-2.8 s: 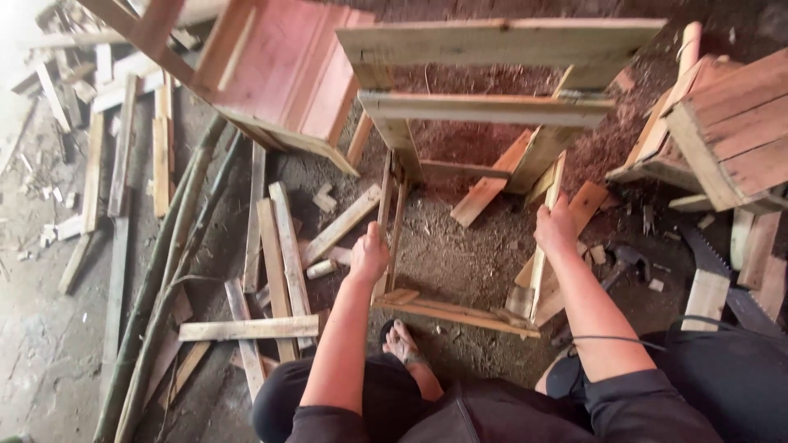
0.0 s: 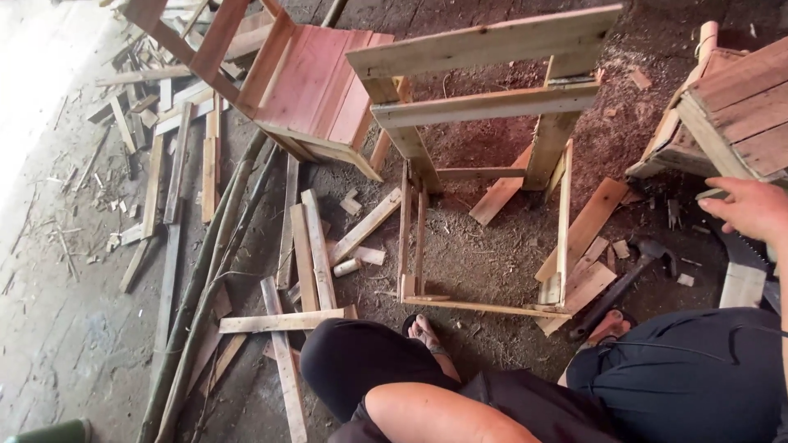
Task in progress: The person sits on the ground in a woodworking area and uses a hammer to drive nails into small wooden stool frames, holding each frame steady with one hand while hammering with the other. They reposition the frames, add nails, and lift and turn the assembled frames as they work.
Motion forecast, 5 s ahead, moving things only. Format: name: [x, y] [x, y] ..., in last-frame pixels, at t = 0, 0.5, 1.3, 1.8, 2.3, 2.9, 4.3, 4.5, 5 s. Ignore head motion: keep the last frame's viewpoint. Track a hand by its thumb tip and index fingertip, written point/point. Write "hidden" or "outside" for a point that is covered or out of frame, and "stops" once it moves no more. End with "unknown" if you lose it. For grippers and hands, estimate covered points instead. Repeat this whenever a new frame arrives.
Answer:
right hand: [707, 206]/[714, 184] [695, 194]/[705, 173] [699, 205]/[700, 188] [663, 188]/[665, 169] [633, 175]/[630, 157] [572, 175]/[564, 182] [558, 185]/[554, 194] stops

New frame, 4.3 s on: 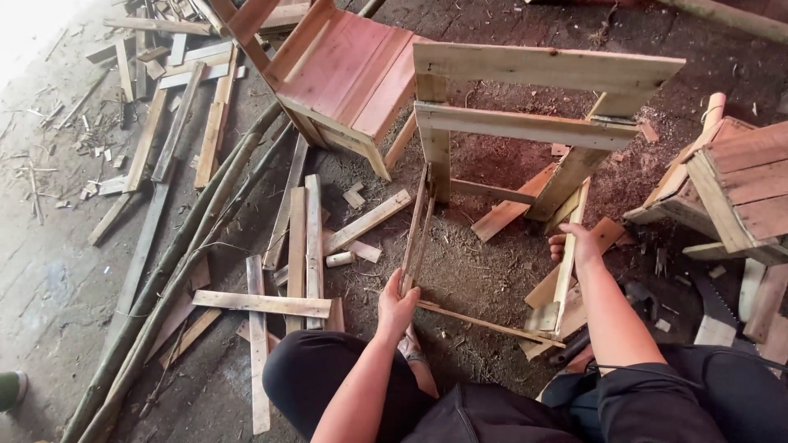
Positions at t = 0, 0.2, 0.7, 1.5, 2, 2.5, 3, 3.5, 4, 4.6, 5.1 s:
seatless wooden chair frame: [502, 193] [504, 193] [503, 195] [506, 195] [498, 191] [509, 196] [502, 194] [497, 182] [478, 172] [454, 175] [442, 185]
left hand: [421, 292]/[403, 270] [421, 291]/[404, 269] [423, 293]/[404, 271] [422, 292]/[403, 269] [419, 290]/[400, 270] [421, 245]/[412, 227] [415, 120]/[410, 98] [407, 130]/[406, 116] [375, 209]/[368, 185] [425, 289]/[376, 239] [412, 288]/[369, 242]
right hand: [563, 225]/[556, 233] [563, 224]/[556, 232] [563, 223]/[552, 233] [567, 223]/[574, 225] [559, 221]/[565, 222] [608, 147]/[631, 138] [600, 168]/[606, 151] [602, 148]/[602, 133] [546, 94]/[543, 82] [493, 110]/[485, 100] [471, 129]/[464, 121]

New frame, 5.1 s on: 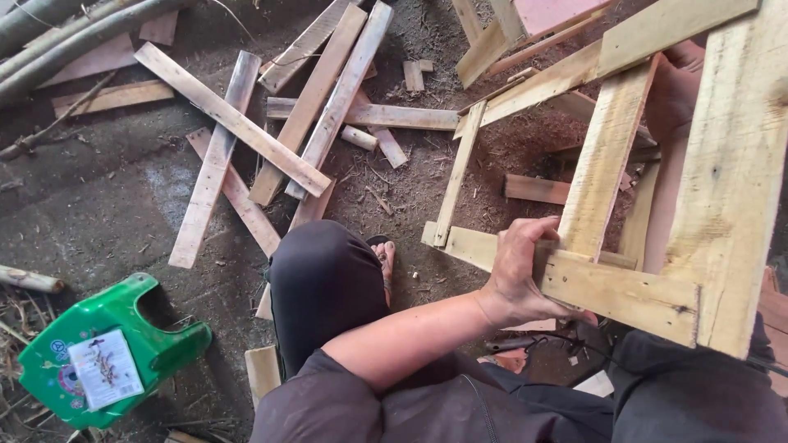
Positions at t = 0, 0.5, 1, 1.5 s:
seatless wooden chair frame: [603, 166] [611, 153] [718, 204] [646, 207]
left hand: [596, 315]/[560, 213] [617, 326]/[595, 226] [625, 308]/[635, 231] [598, 297]/[621, 242]
right hand: [642, 111]/[641, 95] [655, 91]/[659, 68] [723, 274]/[737, 252] [698, 295]/[706, 280]

